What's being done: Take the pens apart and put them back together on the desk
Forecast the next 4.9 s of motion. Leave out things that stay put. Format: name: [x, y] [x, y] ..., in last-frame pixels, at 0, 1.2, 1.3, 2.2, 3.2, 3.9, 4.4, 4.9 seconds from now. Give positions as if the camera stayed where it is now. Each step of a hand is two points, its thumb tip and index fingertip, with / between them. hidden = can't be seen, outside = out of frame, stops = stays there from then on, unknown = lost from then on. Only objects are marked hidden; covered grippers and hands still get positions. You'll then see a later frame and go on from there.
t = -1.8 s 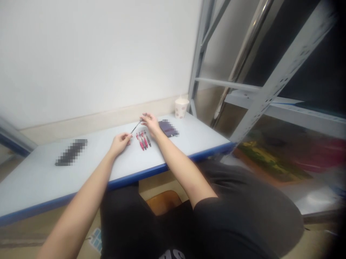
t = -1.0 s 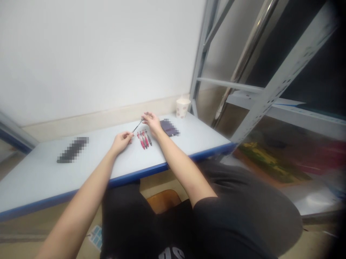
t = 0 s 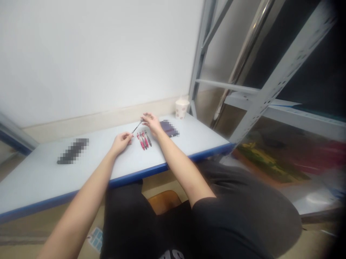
black gel pen with clear barrel: [136, 127] [136, 128] [135, 128] [134, 133] [134, 135] [134, 136] stops
right hand: [141, 116]/[143, 115] [141, 116]/[144, 115] [140, 117]/[143, 115] [134, 131]/[135, 129] [133, 134]/[137, 134] [132, 136]/[137, 137] [136, 133]/[141, 136] [134, 133]/[143, 136]

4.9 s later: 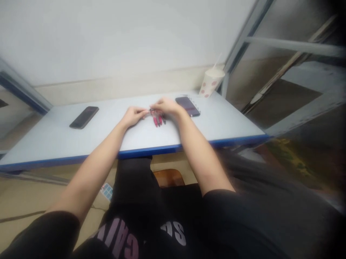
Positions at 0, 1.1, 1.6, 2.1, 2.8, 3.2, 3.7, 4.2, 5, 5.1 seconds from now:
black gel pen with clear barrel: [150, 111] [147, 110] [147, 109] [152, 110] [155, 105] [155, 105] [151, 109] stops
white pen with grey grip: hidden hidden hidden [134, 116] [135, 115] [129, 119] [132, 119] [138, 119] [136, 110] [135, 107]
left hand: [148, 112]/[147, 117] [145, 102]/[145, 101] [141, 102]/[137, 97] [134, 100]/[132, 100] [138, 115]/[135, 113] [133, 105]/[133, 101] [138, 113]/[140, 110] [139, 115]/[141, 113] [137, 111]/[137, 109] [139, 109]/[137, 107]
right hand: [148, 107]/[158, 111] [146, 108]/[148, 109] [147, 110]/[142, 100] [150, 106]/[149, 97] [152, 99]/[152, 91] [153, 97]/[154, 91] [148, 103]/[147, 98] stops

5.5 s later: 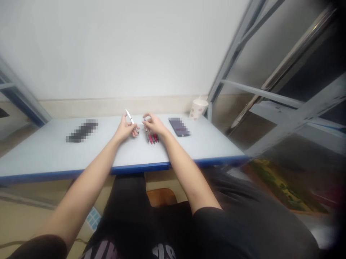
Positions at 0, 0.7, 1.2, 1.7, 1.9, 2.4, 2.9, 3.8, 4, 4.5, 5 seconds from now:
black gel pen with clear barrel: [145, 129] [147, 136] stops
white pen with grey grip: [131, 120] [133, 124] [134, 122] [140, 123] [143, 124] [142, 124] [144, 126] [147, 126] [149, 125] [143, 126] [148, 127]
left hand: [137, 125]/[131, 115] [136, 120]/[133, 123] [136, 119]/[131, 122] [138, 122]/[137, 123] [140, 124]/[140, 128] [140, 123]/[140, 128] [141, 126]/[142, 130] [144, 127]/[144, 135] [147, 127]/[145, 134] [139, 128]/[138, 135] [142, 132]/[146, 136]
right hand: [143, 122]/[143, 119] [146, 118]/[144, 120] [140, 118]/[146, 127] [145, 116]/[152, 127] [144, 119]/[151, 128] [146, 122]/[149, 123] [151, 120]/[155, 125] [155, 117]/[155, 112] [156, 114]/[157, 111] [154, 115]/[157, 116] [161, 119]/[162, 117]

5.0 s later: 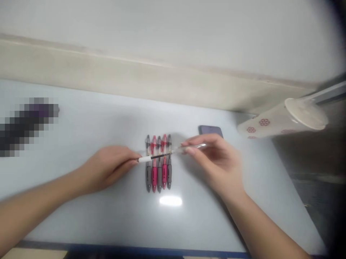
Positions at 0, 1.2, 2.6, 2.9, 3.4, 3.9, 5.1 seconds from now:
white pen with grey grip: [147, 158] [143, 168] [140, 164] [141, 164] [145, 167] [144, 164] [125, 150]
left hand: [134, 163]/[142, 166] [132, 169]/[137, 166] [131, 163]/[127, 156] [133, 163]/[129, 157] [136, 169]/[128, 161] [136, 165]/[126, 160] [135, 134]/[132, 126]
right hand: [185, 148]/[189, 147] [163, 175]/[166, 171] [164, 168]/[162, 162] [165, 167]/[162, 161] [171, 165]/[167, 153] [165, 166]/[166, 171] [160, 167]/[179, 174]

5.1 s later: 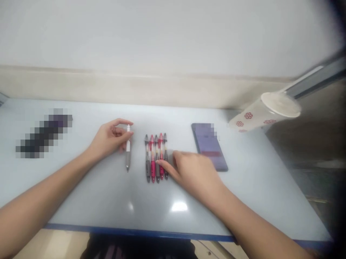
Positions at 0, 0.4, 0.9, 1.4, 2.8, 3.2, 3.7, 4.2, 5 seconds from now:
white pen with grey grip: [128, 147] [131, 146] [131, 155] [131, 154] [138, 144] stops
black gel pen with clear barrel: [165, 154] [165, 154] [165, 154] [156, 160] [162, 161] [166, 155] [157, 150] [152, 161] [146, 158]
left hand: [136, 133]/[133, 128] [138, 135]/[134, 125] [138, 141]/[135, 136] [137, 139]/[136, 134] [142, 177]/[150, 166] [145, 179]/[149, 165] [139, 149]/[147, 133] [140, 159]/[141, 157] [138, 155]/[131, 166]
right hand: [159, 161]/[176, 167] [156, 162]/[171, 172] [148, 173]/[160, 182] [153, 168]/[155, 171] [161, 161]/[161, 160] [165, 162]/[162, 154] [165, 157]/[158, 159] [159, 157]/[170, 172] [159, 162]/[161, 161]

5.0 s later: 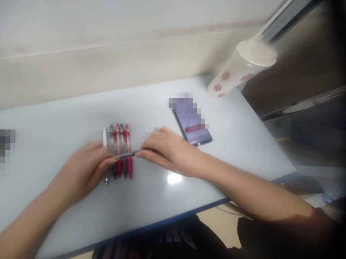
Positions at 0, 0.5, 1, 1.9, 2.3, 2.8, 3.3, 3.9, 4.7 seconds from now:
black gel pen with clear barrel: [125, 155] [127, 150] [124, 143] [126, 135] [124, 135] [124, 147] [127, 153] [129, 155] [141, 172]
left hand: [112, 157]/[108, 171] [111, 152]/[109, 164] [104, 148]/[107, 158] [103, 148]/[104, 152] [103, 147]/[106, 152] [114, 154]/[117, 156] [117, 156]/[119, 152] [116, 158]/[118, 156] [126, 167]/[136, 164]
right hand: [136, 158]/[141, 155] [141, 149]/[144, 147] [144, 135]/[151, 131] [166, 107]/[170, 105] [166, 105]/[171, 106] [142, 141]/[149, 143] [141, 154]/[144, 151] [139, 156]/[145, 155] [137, 169]/[142, 173]

